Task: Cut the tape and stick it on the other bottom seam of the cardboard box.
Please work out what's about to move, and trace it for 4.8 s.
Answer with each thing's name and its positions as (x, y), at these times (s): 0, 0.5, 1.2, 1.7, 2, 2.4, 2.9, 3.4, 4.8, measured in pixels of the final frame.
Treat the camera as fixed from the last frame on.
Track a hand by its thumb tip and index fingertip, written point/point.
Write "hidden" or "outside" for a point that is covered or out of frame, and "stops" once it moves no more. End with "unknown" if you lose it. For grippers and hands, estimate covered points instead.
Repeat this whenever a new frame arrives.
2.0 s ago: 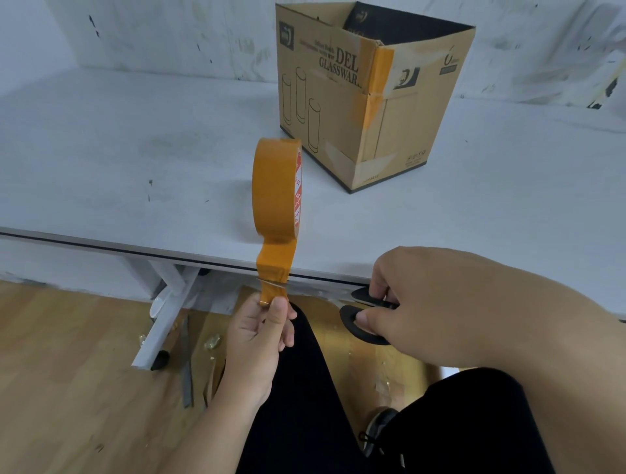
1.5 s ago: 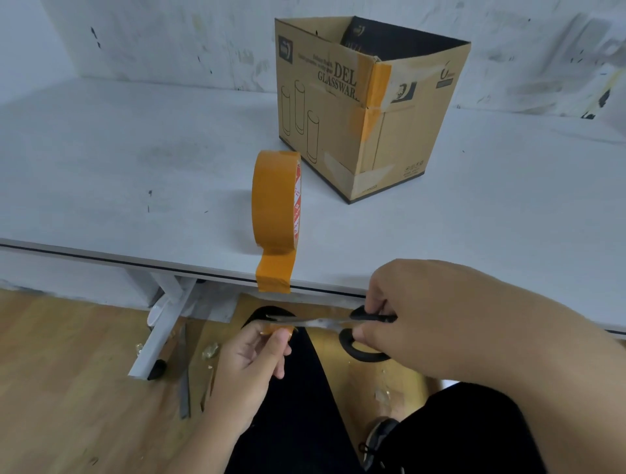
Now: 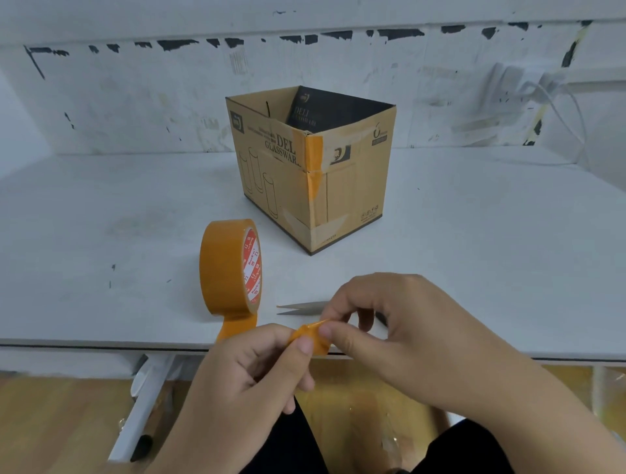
small piece of orange tape: (312, 337) (323, 215) (317, 219) (301, 208) (299, 206) (298, 212) (294, 217) (301, 227) (306, 221)
left hand: (314, 336)/(320, 372) (315, 215)/(314, 215) (328, 211)/(330, 204) (308, 202)/(315, 197) (297, 197)/(304, 200) (274, 195)/(292, 206) (301, 229)/(297, 218) (298, 219)/(301, 227) (300, 214)/(293, 224)
right hand: (319, 328)/(320, 333) (336, 212)/(338, 239) (331, 208)/(330, 242) (310, 207)/(309, 223) (303, 209)/(302, 216) (304, 211)/(300, 224) (300, 223)/(290, 226) (314, 222)/(309, 235) (316, 216)/(318, 225)

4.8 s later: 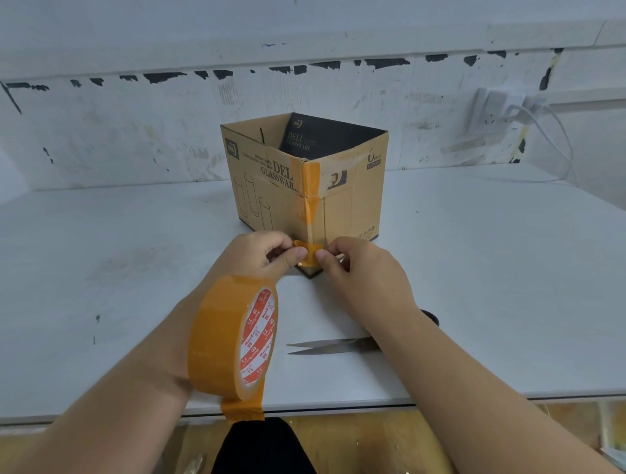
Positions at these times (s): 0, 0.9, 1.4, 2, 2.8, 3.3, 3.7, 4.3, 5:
small piece of orange tape: (309, 254) (311, 251) (313, 249) (313, 248) (315, 247) (315, 246) stops
left hand: (304, 247)/(296, 257) (304, 241)/(299, 251) (305, 235)/(303, 258) (304, 230)/(306, 256) (307, 243)/(307, 253) (312, 255)/(312, 262) (310, 257)/(309, 259) (307, 243)/(302, 250) (310, 225)/(303, 252)
right hand: (320, 248)/(322, 258) (322, 244)/(325, 257) (323, 244)/(327, 258) (324, 232)/(326, 259) (324, 238)/(331, 263) (325, 244)/(328, 257) (324, 243)/(327, 256) (328, 241)/(332, 257) (320, 226)/(329, 260)

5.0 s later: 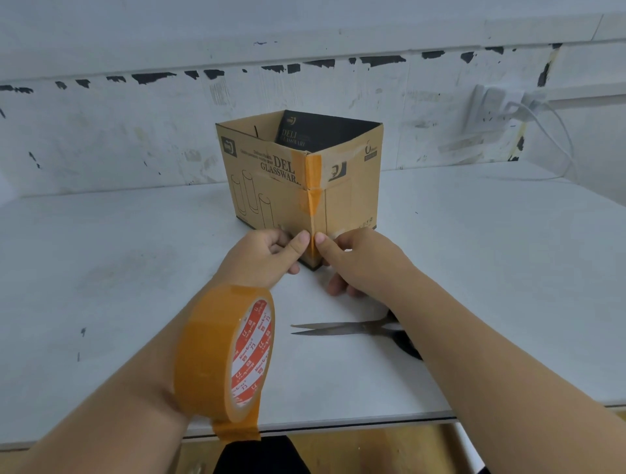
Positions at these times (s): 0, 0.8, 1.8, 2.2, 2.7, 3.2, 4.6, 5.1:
small piece of orange tape: (312, 245) (316, 243) (315, 237) (314, 240) (318, 237) (318, 235) (316, 233) (274, 237)
open cardboard box: (302, 186) (302, 186) (303, 184) (313, 183) (325, 181) (323, 182) (327, 179) (311, 182)
left hand: (306, 229)/(299, 257) (309, 248)/(300, 253) (298, 219)/(273, 209) (306, 227)/(272, 192) (310, 240)/(292, 228) (322, 242)/(304, 257) (318, 236)/(297, 249) (270, 228)/(276, 218)
right hand: (317, 230)/(327, 264) (318, 246)/(325, 262) (324, 223)/(327, 258) (316, 227)/(325, 259) (325, 236)/(328, 259) (327, 242)/(331, 262) (321, 231)/(330, 258) (374, 218)/(374, 237)

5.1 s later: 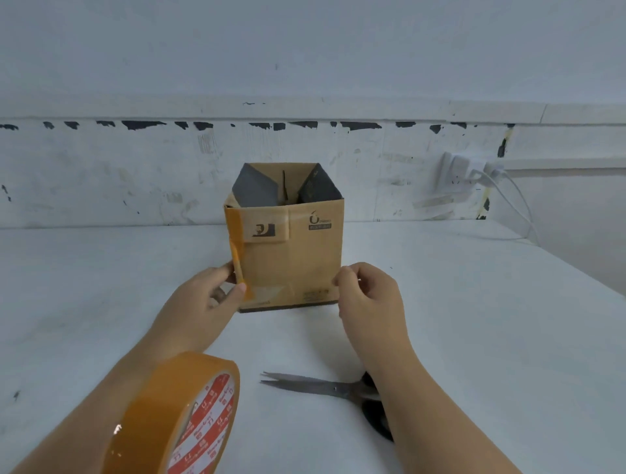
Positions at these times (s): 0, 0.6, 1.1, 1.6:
open cardboard box: (286, 239) (281, 257) (281, 256) (279, 252)
left hand: (242, 281)/(250, 270) (205, 281)/(215, 269) (207, 279)/(213, 271) (213, 282)/(209, 261)
right hand: (346, 277)/(346, 296) (328, 278)/(326, 237) (327, 282)/(328, 238) (337, 282)/(327, 240)

